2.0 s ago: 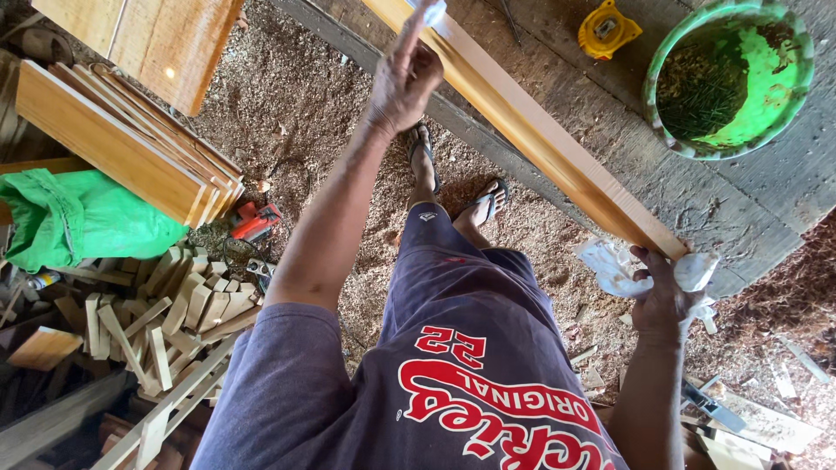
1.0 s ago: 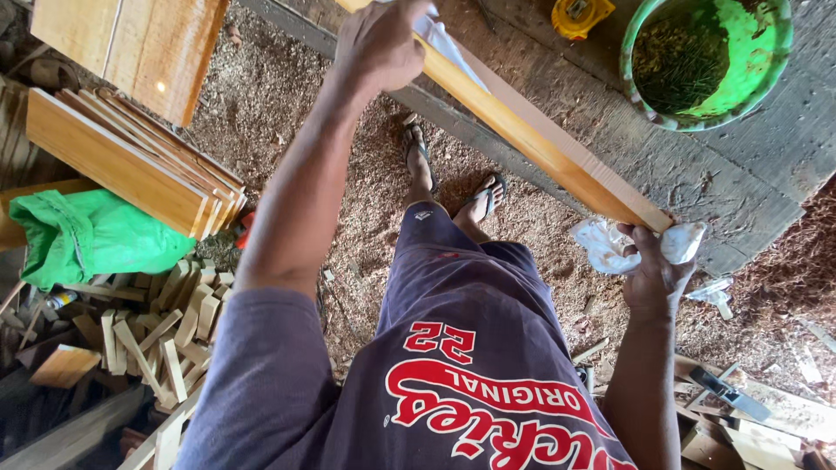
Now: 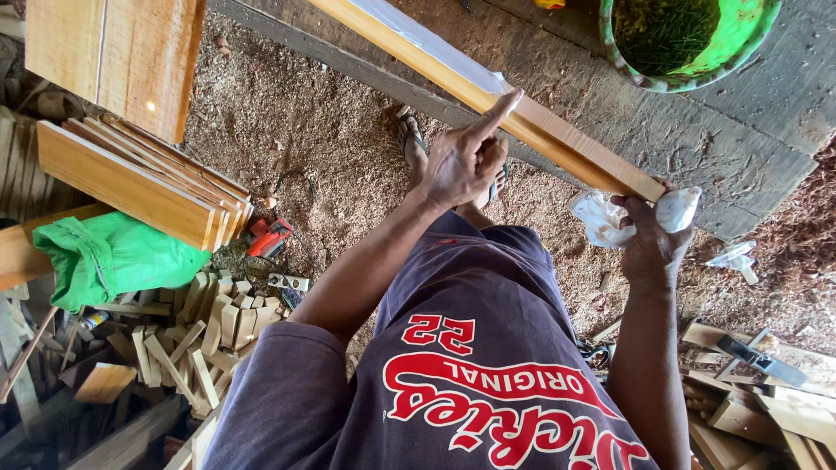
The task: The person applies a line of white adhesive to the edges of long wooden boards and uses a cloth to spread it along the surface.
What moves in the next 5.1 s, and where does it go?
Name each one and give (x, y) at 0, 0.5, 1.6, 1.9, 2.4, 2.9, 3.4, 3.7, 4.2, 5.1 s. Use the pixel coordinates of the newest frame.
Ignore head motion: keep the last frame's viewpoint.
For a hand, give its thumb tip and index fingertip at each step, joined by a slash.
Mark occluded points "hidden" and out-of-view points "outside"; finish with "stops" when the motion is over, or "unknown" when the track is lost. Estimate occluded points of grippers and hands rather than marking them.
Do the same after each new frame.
long wooden board with glued edge: (438, 63) (434, 60) (413, 54) outside (380, 11) (458, 41) (454, 45) (451, 49) (450, 70) (480, 93)
white plastic glue bag: (627, 217) (630, 213) (622, 218) (637, 222) (663, 247) (689, 213) (678, 207) (664, 203) (625, 206) (616, 211)
left hand: (496, 132)/(501, 92) (510, 141)/(517, 85) outside (426, 98)/(441, 58) (633, 207)/(686, 172) (645, 213)/(684, 175) (634, 214)/(673, 175) (632, 212)/(676, 182) (638, 207)/(684, 167) (518, 159)/(509, 117)
right hand: (630, 199)/(652, 182) (631, 195)/(647, 179) (631, 199)/(640, 185) (633, 189)/(647, 189) (690, 221)/(665, 221) (680, 208)/(660, 239) (666, 200)/(650, 216) (650, 203)/(638, 217) (611, 198)/(620, 178) (612, 196)/(615, 179)

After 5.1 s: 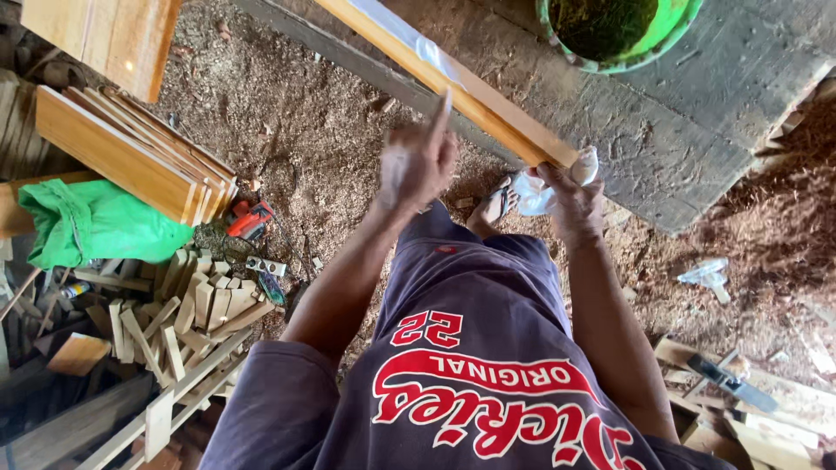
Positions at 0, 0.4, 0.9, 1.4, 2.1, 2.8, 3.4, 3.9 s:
long wooden board with glued edge: (418, 59) (429, 67) (436, 71) (432, 65) (431, 70) (425, 68) (442, 83) (445, 81)
white plastic glue bag: (546, 185) (549, 187) (549, 186) (555, 187) (570, 176) (563, 176) (550, 185) (577, 166)
left hand: (450, 124)/(438, 79) (431, 98)/(426, 44) (498, 156)/(499, 106) (468, 127)/(462, 80) (544, 197)/(566, 156) (531, 180)/(554, 135) (448, 105)/(450, 45) (537, 202)/(566, 162)

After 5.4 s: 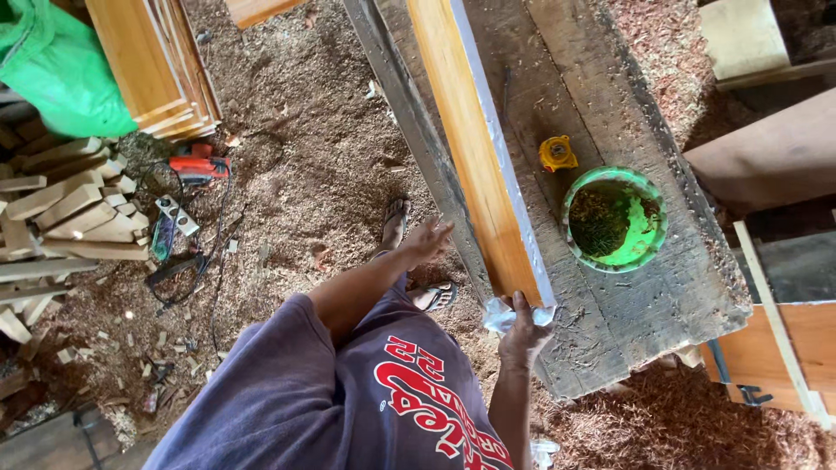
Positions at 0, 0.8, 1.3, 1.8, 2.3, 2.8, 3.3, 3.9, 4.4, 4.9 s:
long wooden board with glued edge: (468, 131) (401, 79) (404, 109) (443, 52) (432, 36) (403, 29) (388, 17) outside stops
white plastic glue bag: (509, 315) (387, 354) (306, 284) (249, 236) (248, 150) (255, 148) (280, 296) (470, 283) (562, 269) (549, 340)
green bucket of nails: (614, 219) (614, 219) (614, 219) (614, 219) (614, 219) (614, 219) (614, 219) (614, 219) (628, 209) (636, 295)
yellow tape measure: (556, 154) (556, 154) (556, 154) (556, 154) (556, 154) (556, 154) (556, 154) (556, 154) (569, 147) (606, 237)
thin metal tool: (507, 91) (507, 91) (507, 91) (507, 91) (507, 91) (507, 91) (507, 91) (507, 91) (575, 124) (576, 163)
left hand: (451, 221)/(439, 215) (369, 23)/(399, 45) (391, 37)/(389, 72) (460, 7)/(435, 23) outside (328, 10)/(318, 27) (305, 31)/(299, 13) (512, 111)/(514, 75) (560, 146)/(573, 115) (584, 231)/(604, 202)
right hand: (517, 295)/(536, 285) (421, 333)/(426, 339) unknown

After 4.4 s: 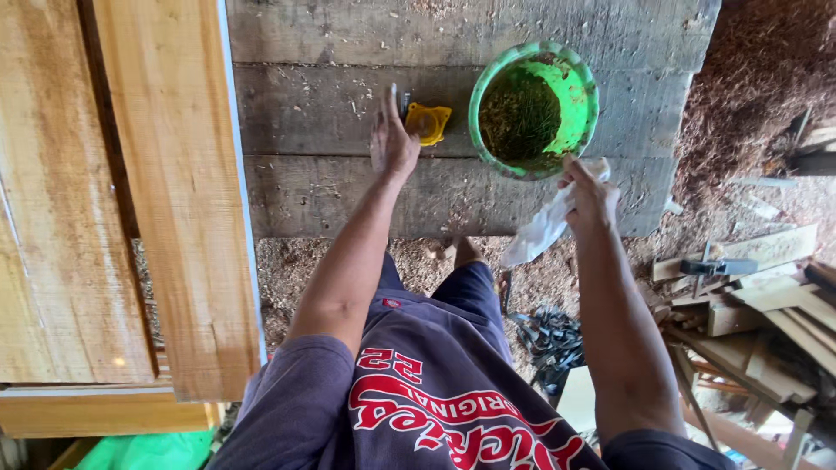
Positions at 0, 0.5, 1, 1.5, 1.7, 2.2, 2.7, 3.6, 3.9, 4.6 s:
white plastic glue bag: (551, 219) (592, 224) (654, 230) (597, 282) (546, 275) (532, 298) (505, 201) (437, 432) (412, 446) (432, 428)
green bucket of nails: (533, 111) (613, 121) (651, 127) stops
yellow tape measure: (426, 124) (539, 141) (576, 144) (582, 159) stops
thin metal tool: (404, 104) (448, 130) (493, 156) (537, 182) (537, 182) (512, 211) (459, 288) (385, 398) (345, 449) (293, 469)
left hand: (415, 119)/(387, 87) (517, 141)/(501, 104) (550, 139)/(525, 116) (458, 297)/(431, 286) (440, 399)/(421, 395) (498, 414)/(493, 415) (470, 377)/(456, 376) (402, 413)/(385, 409) (351, 461)/(344, 460) outside
right hand: (565, 158)/(575, 168) (624, 194)/(631, 172) (677, 182)/(667, 188) (572, 271)/(574, 271) (517, 259)/(521, 264) (507, 287)/(515, 292) (478, 171)/(486, 169) (429, 444)/(433, 429) (404, 451)/(417, 442) (421, 428)/(427, 420)

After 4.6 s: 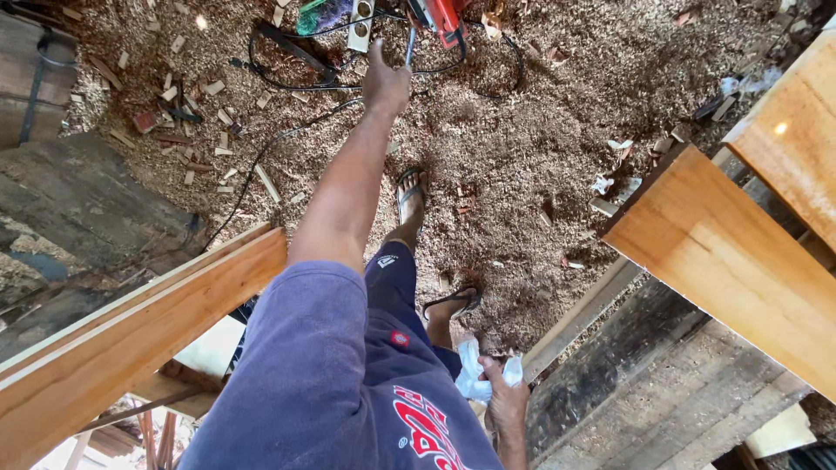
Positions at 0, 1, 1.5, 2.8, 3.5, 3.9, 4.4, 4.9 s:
white plastic glue bag: (483, 373) outside outside outside outside outside outside outside
long wooden board with dark stains: (118, 333) (118, 333) (52, 365) (327, 463) (368, 440) (365, 424) (364, 407) (224, 308)
left hand: (402, 73)/(371, 46) (244, 422)/(222, 416) outside (318, 444)/(309, 416) (337, 438)/(320, 412) (347, 426)/(317, 397) (298, 406)/(295, 391) outside
right hand: (483, 358)/(487, 366) outside outside/(312, 464) outside outside outside outside (348, 469)/(345, 458)

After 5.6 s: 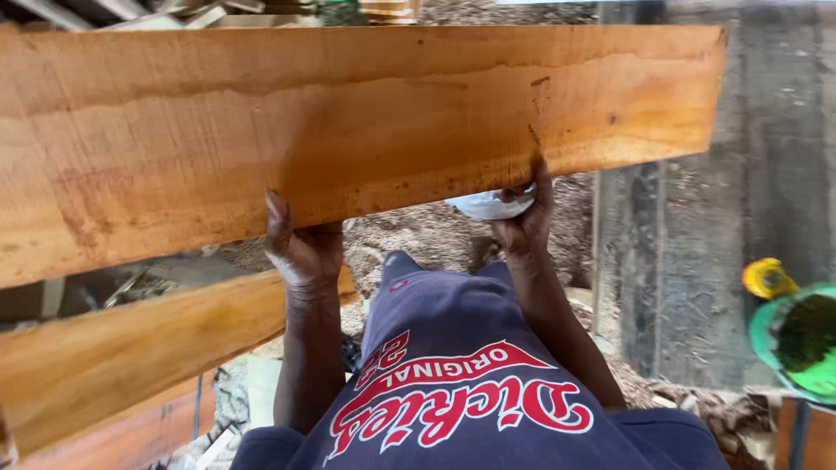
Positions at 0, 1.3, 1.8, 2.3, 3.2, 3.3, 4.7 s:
white plastic glue bag: (494, 204) (740, 141) (724, 156) (727, 155) (737, 154) (735, 155) (753, 136)
long wooden board with dark stains: (366, 124) (726, 47) (702, 67) (707, 69) (703, 66) (717, 63) (715, 28)
left hand: (272, 196)/(284, 164) (578, 75)/(584, 74) (580, 87)/(582, 93) (579, 86)/(579, 98) (581, 88)/(577, 98) (583, 83)/(574, 95) (506, 34)/(494, 26)
right hand: (541, 165)/(525, 157) (827, 87)/(823, 106) (792, 108)/(795, 116) (793, 105)/(795, 118) (800, 102)/(803, 109) (794, 105)/(799, 111) (808, 87)/(802, 94)

